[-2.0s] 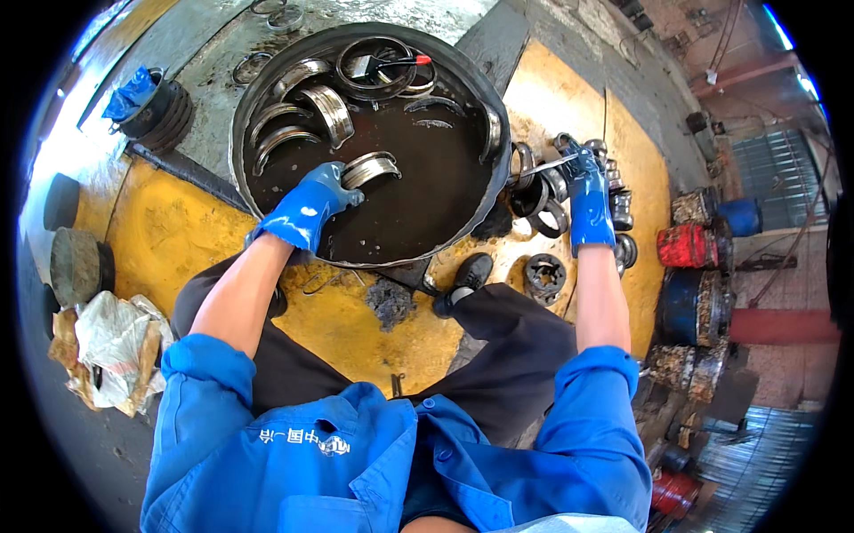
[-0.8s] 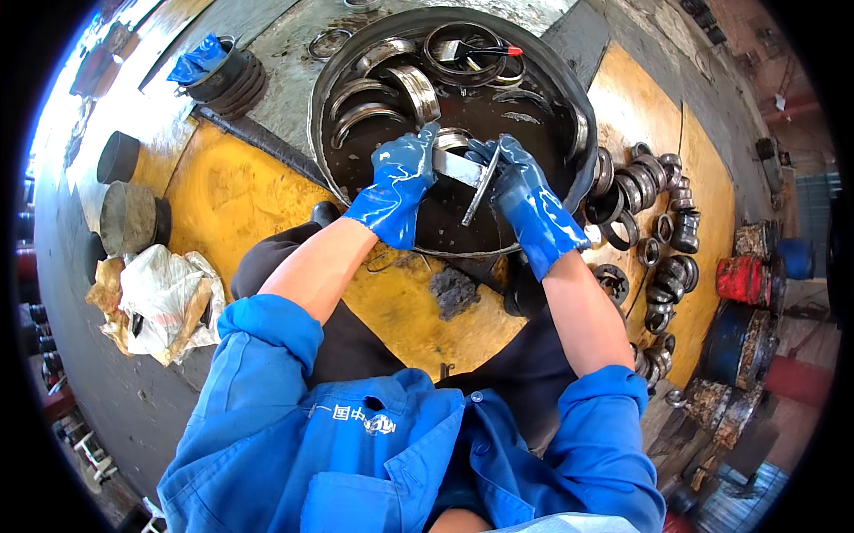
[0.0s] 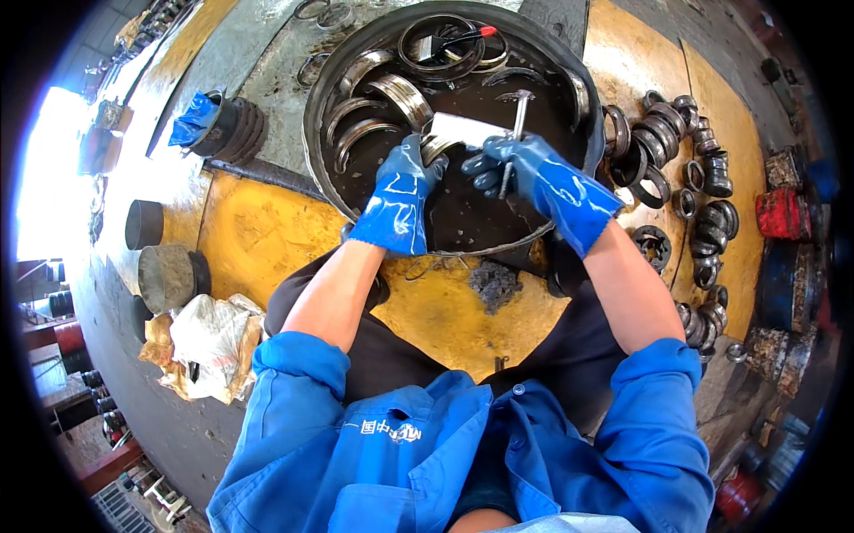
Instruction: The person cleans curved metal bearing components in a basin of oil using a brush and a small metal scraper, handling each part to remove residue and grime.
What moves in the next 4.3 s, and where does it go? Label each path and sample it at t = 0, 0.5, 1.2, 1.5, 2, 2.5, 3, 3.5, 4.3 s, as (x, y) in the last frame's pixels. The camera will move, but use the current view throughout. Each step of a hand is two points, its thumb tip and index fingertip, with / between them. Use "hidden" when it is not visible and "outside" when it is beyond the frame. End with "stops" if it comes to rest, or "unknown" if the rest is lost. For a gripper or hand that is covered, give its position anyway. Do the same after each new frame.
small curved metal bearing shell: (435, 147) (455, 143) (454, 143) (435, 152) (445, 152) (456, 157) (443, 157) (449, 145) (454, 145)
metal scraper with bolt handle: (491, 137) (466, 174) (517, 145) (483, 154) (494, 153) (505, 157) (491, 160) (472, 178) (478, 170)
left hand: (441, 162)/(419, 139) (447, 174)/(433, 151) (453, 170)/(438, 153) (448, 168)/(433, 154) (460, 172)/(437, 159) (465, 176)/(440, 160) (457, 172)/(437, 157) (445, 182)/(430, 171) (456, 179)/(435, 167)
right hand: (488, 143)/(474, 148) (503, 177)/(469, 162) (502, 144)/(490, 149) (470, 158)/(461, 163) (482, 152)/(470, 162) (487, 163)/(470, 171) (477, 164)/(466, 169) (459, 176)/(444, 173) (469, 166)/(456, 171)

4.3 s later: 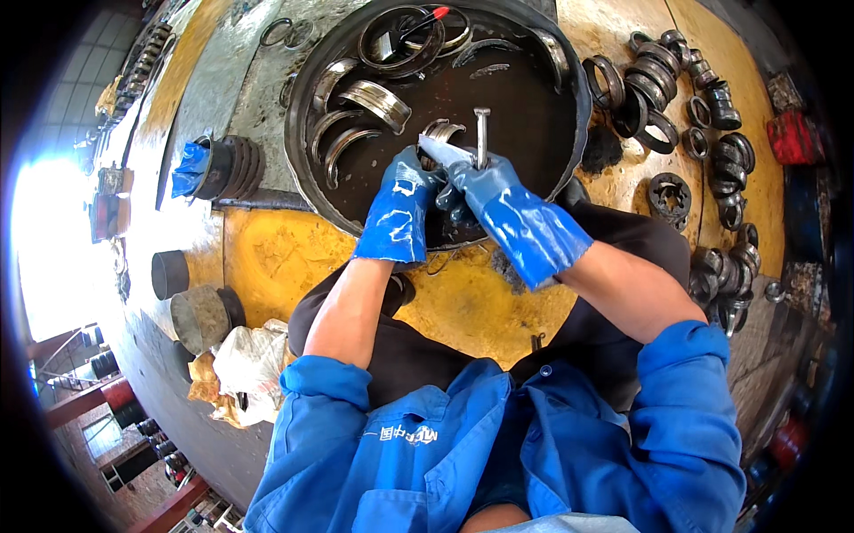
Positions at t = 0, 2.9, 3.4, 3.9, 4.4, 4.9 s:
small curved metal bearing shell: (439, 135) hidden (449, 143) (460, 143) (454, 141) (451, 141)
metal scraper with bolt handle: (462, 156) (460, 173) (461, 181) (468, 177) (467, 165) (464, 168)
right hand: (451, 155)/(440, 162) (478, 180)/(470, 160) (475, 180)/(475, 162) (488, 174)/(481, 156) (488, 176)/(476, 156) (497, 186)/(479, 164)

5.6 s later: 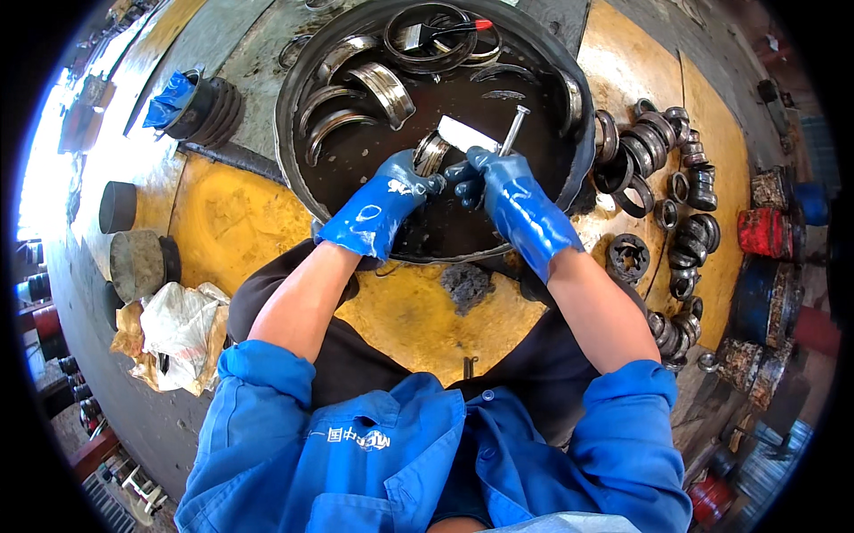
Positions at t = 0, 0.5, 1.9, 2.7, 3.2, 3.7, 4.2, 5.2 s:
small curved metal bearing shell: (431, 152) (408, 160) (428, 158) (421, 146) (425, 142) (422, 165) (422, 145) (431, 157)
metal scraper with bolt handle: (483, 141) (459, 149) (482, 149) (443, 191) (457, 176) (465, 172) (450, 182) (486, 152)
left hand: (442, 183)/(435, 169) (431, 182)/(420, 172) (435, 191)/(420, 175) (423, 185)/(412, 170) (438, 179)/(418, 167) (436, 189)/(421, 168) (427, 183)/(422, 173) (444, 186)/(431, 172)
right hand: (469, 150)/(460, 158) (445, 157)/(440, 157) (466, 148)/(452, 161) (436, 184)/(425, 190) (444, 171)/(433, 172) (452, 172)/(446, 176) (441, 185)/(432, 188) (465, 162)/(454, 173)

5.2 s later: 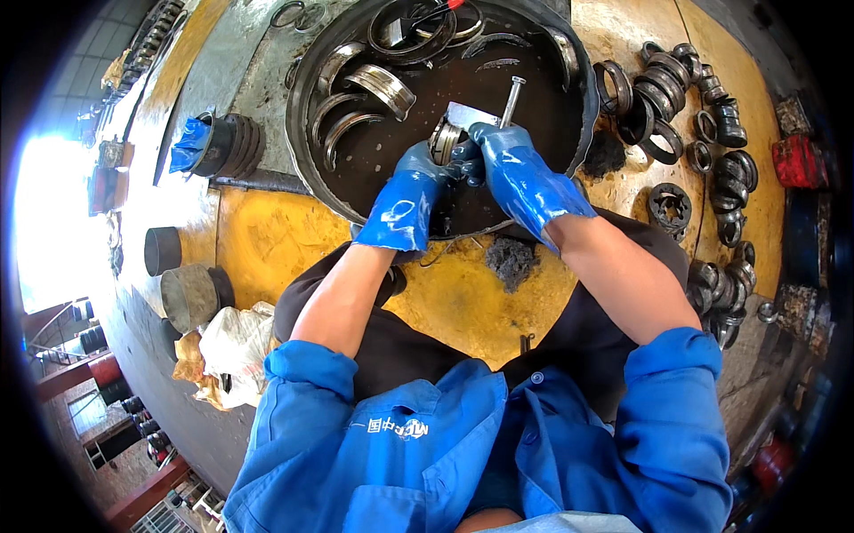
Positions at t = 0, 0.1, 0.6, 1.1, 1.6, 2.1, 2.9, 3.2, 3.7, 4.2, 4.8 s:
small curved metal bearing shell: (444, 141) (446, 146) (438, 132) (429, 132) (405, 132) (425, 115) (433, 134) (437, 133) (438, 131) (433, 134) (442, 133)
metal scraper with bolt handle: (487, 121) (485, 134) (463, 161) (456, 160) (472, 124) (481, 112) (455, 147) (451, 151) (434, 168) (454, 141) (452, 152)
left hand: (463, 166)/(448, 156) (463, 168)/(448, 156) (444, 170)/(437, 165) (440, 170)/(432, 159) (418, 159)/(408, 156) (422, 146)/(406, 133) (433, 169)/(414, 154) (434, 165)/(420, 151) (428, 162)/(415, 148) (429, 170)/(418, 151) (439, 172)/(425, 153)
right hand: (469, 135)/(461, 148) (469, 144)/(461, 155) (444, 163)/(440, 168) (446, 164)/(441, 173) (489, 137)/(489, 134) (493, 137)/(489, 127) (473, 151)/(459, 138) (478, 153)/(457, 141) (465, 160)/(435, 148) (473, 147)/(442, 135) (472, 147)/(462, 143)

